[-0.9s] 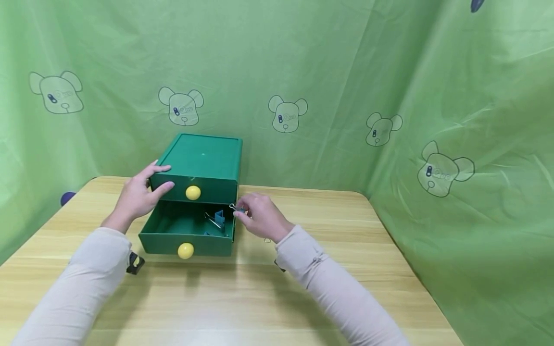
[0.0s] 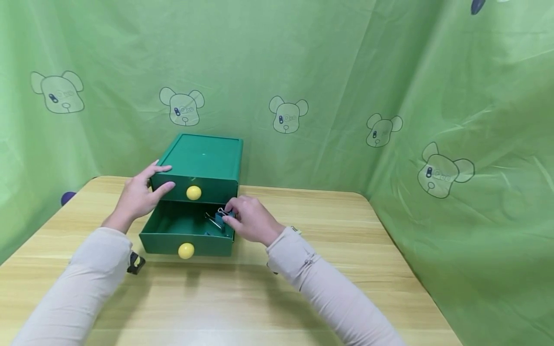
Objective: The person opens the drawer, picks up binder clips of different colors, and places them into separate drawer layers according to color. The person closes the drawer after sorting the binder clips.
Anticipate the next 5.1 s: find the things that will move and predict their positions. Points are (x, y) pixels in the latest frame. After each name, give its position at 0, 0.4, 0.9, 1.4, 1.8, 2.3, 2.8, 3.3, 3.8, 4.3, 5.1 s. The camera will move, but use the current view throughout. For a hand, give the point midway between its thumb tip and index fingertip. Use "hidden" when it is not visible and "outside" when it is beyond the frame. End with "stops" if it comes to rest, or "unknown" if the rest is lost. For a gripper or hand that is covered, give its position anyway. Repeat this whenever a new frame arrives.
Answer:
green drawer with yellow knob: (190, 233) (190, 233) (190, 233) (190, 233) (190, 226) (194, 218) (196, 215) stops
left hand: (187, 174) (183, 172) (171, 193) (171, 213) (173, 211) (177, 206) (178, 205) (178, 204) (179, 201) (186, 173) (189, 177)
right hand: (239, 215) (240, 210) (252, 193) (248, 214) (244, 213) (245, 205) (247, 203) (247, 203) (247, 204) (222, 230) (209, 241)

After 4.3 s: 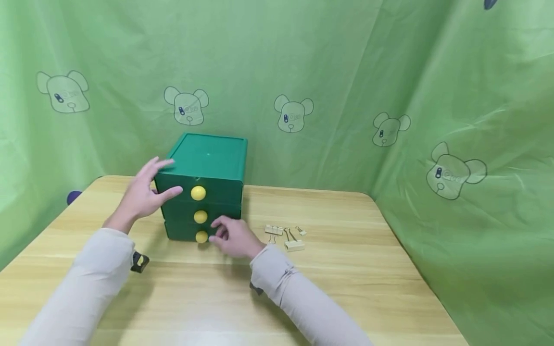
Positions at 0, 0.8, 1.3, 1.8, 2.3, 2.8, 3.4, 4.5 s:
green drawer with yellow knob: (202, 233) (200, 233) (197, 247) (196, 256) stops
right hand: (226, 231) (213, 242) (207, 270) (205, 285) (205, 287) (205, 290) (208, 281) (277, 237)

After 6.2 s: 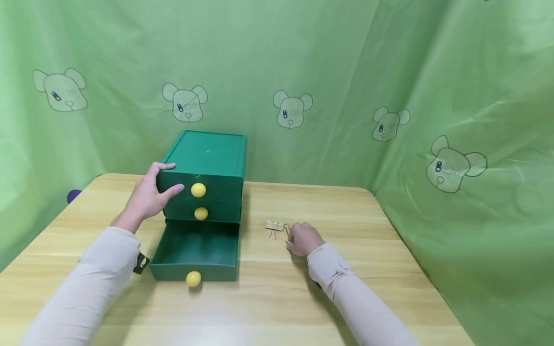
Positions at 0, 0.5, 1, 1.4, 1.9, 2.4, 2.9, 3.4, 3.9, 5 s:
large pale yellow binder clip: (291, 240) (290, 239) (289, 240) (289, 240) (289, 239) (287, 237) (281, 231) (273, 231) (265, 231) (250, 238)
right hand: (301, 244) (301, 245) (297, 244) (299, 243) (300, 241) (298, 238) (292, 233) (284, 232) (276, 233) (261, 239)

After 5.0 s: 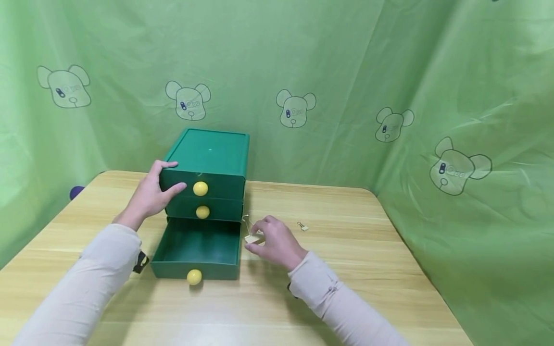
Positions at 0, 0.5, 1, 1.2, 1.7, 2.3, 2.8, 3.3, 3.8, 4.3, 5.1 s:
large pale yellow binder clip: (251, 237) (243, 241) (237, 242) (235, 243) (229, 242) (224, 241) (220, 241) (220, 256) stops
right hand: (262, 239) (255, 243) (249, 244) (246, 244) (241, 245) (236, 244) (233, 244) (233, 240) (246, 232) (263, 226) (280, 223)

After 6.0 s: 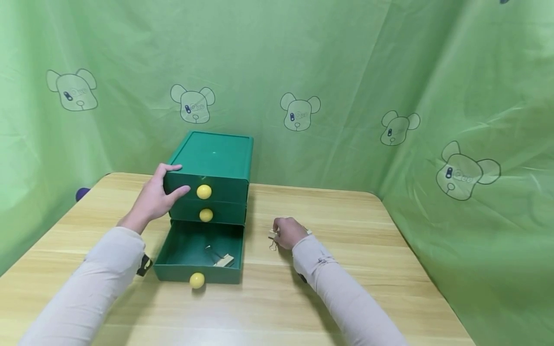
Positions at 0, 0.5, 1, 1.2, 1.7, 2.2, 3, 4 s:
large pale yellow binder clip: (274, 235) (275, 232) (275, 231) (273, 230) (267, 229) (262, 230) (251, 230) (237, 230)
right hand: (288, 235) (288, 231) (287, 230) (286, 229) (281, 229) (276, 228) (266, 229) (253, 230)

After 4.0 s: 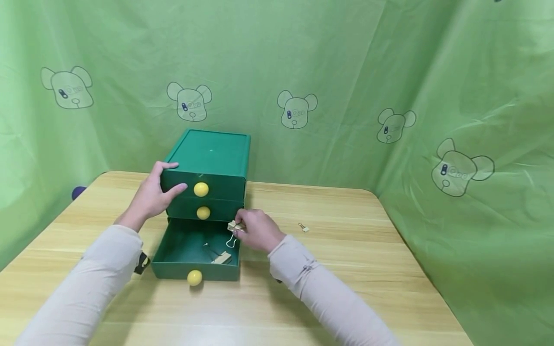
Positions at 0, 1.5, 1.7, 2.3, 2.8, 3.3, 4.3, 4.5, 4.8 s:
large pale yellow binder clip: (235, 228) (223, 250) stops
small pale yellow binder clip: (304, 228) (304, 228) (304, 228) hidden hidden hidden (296, 225) (294, 224) (289, 223)
right hand: (250, 227) (256, 224) (264, 220) (283, 217) (297, 218) (311, 223) (312, 229) (308, 227) (301, 224)

